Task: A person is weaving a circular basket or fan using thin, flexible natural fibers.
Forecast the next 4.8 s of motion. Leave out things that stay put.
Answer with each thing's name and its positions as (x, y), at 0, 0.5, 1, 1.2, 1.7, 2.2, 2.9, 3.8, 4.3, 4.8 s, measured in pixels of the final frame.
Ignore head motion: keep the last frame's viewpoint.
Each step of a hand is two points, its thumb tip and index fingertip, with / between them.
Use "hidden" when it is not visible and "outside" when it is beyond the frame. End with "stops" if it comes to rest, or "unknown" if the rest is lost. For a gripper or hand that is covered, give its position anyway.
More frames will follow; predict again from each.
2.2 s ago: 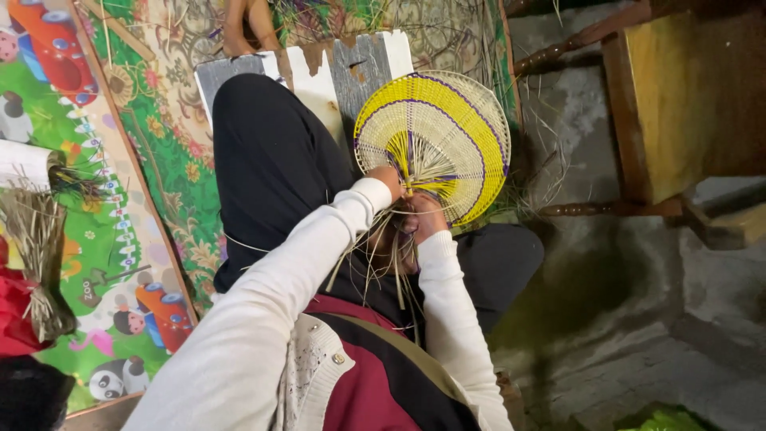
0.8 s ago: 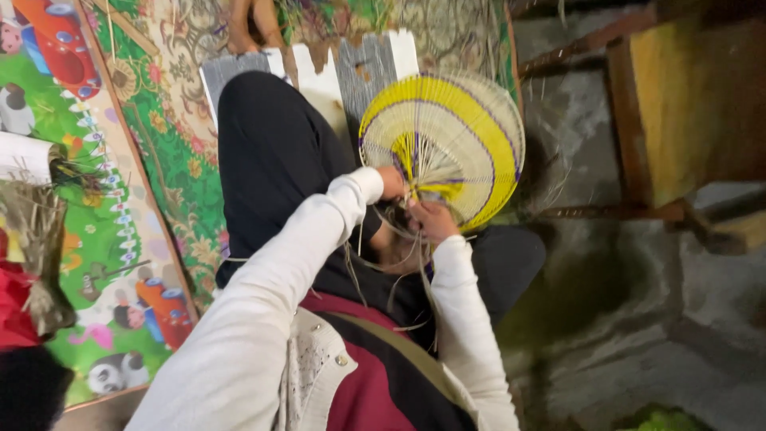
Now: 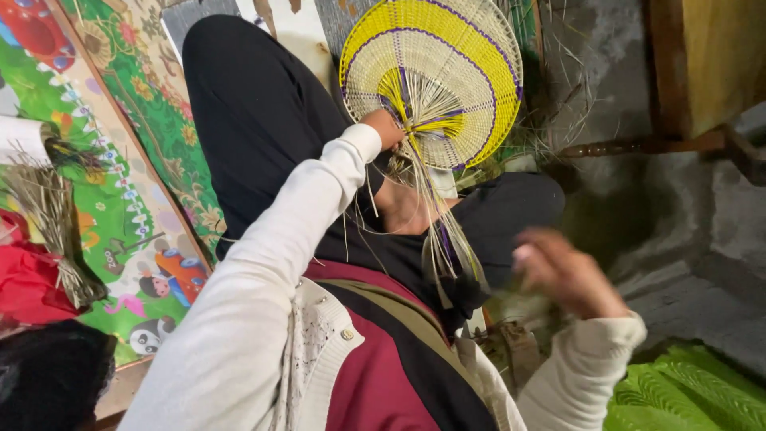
round yellow and cream woven fan: (431, 81) (438, 74) (445, 74) (448, 73) (451, 65) (448, 66) (452, 72) (444, 74) (451, 71) (433, 80)
left hand: (401, 137)/(394, 147) (404, 133)/(401, 133) (408, 133)/(401, 130) (408, 132)/(405, 132) (410, 124)/(406, 134) (407, 122)/(403, 129) (412, 128)/(403, 129) (418, 118)/(401, 132) (419, 116)/(406, 120) (410, 128)/(393, 137)
right hand: (523, 251)/(518, 240) (421, 143)/(416, 140) (432, 145)/(430, 141) (424, 145)/(422, 140) (428, 134)/(430, 133) (424, 136)/(429, 134) (420, 124)/(430, 131) (418, 130)/(430, 120) (434, 139)/(431, 125) (420, 158)/(430, 166)

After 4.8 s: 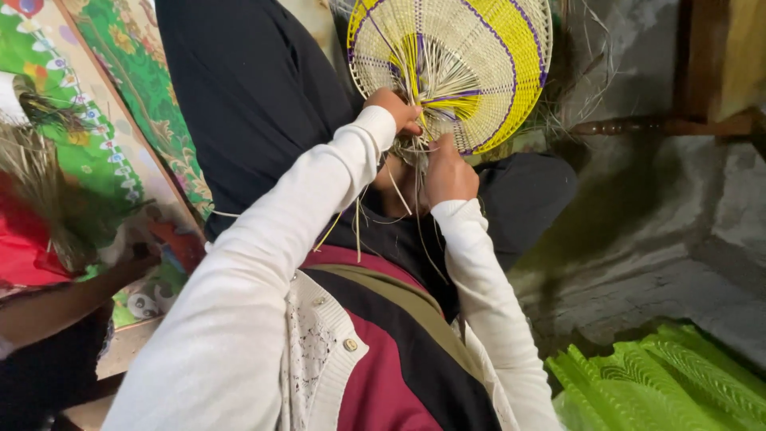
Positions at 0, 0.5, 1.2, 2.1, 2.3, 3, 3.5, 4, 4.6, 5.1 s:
round yellow and cream woven fan: (449, 57) (454, 59) (454, 50) (462, 49) (460, 48) (476, 63) (476, 61) (477, 59) stops
left hand: (420, 111)/(401, 119) (428, 125)/(408, 114) (417, 108)/(410, 110) (430, 107)/(421, 117) (432, 111)/(425, 122) (415, 113)/(409, 108) (420, 127)/(405, 121) (376, 128)/(367, 104) (421, 102)/(416, 112) (418, 104)/(406, 104)
right hand: (430, 145)/(439, 153) (413, 137)/(404, 153) (381, 84)/(369, 82) (433, 112)/(435, 109) (432, 108)/(435, 104) (424, 128)/(430, 128) (427, 123)/(429, 127) (431, 115)/(434, 118) (439, 113)/(440, 115) (440, 119)/(443, 117)

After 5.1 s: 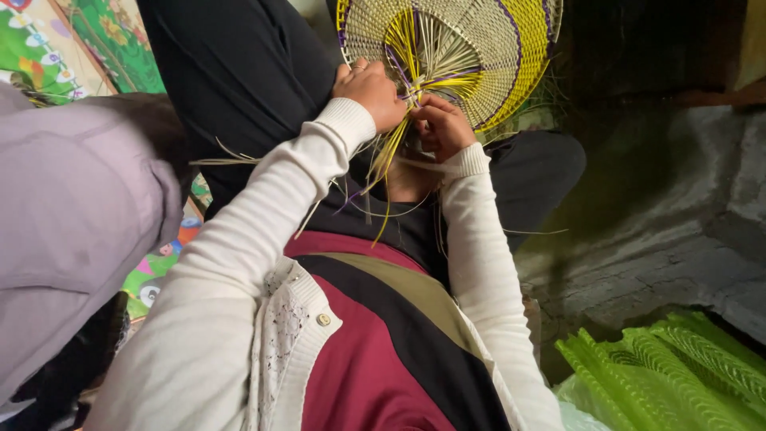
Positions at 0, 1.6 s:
right hand: (419, 112)/(422, 109) (425, 90)/(413, 103)

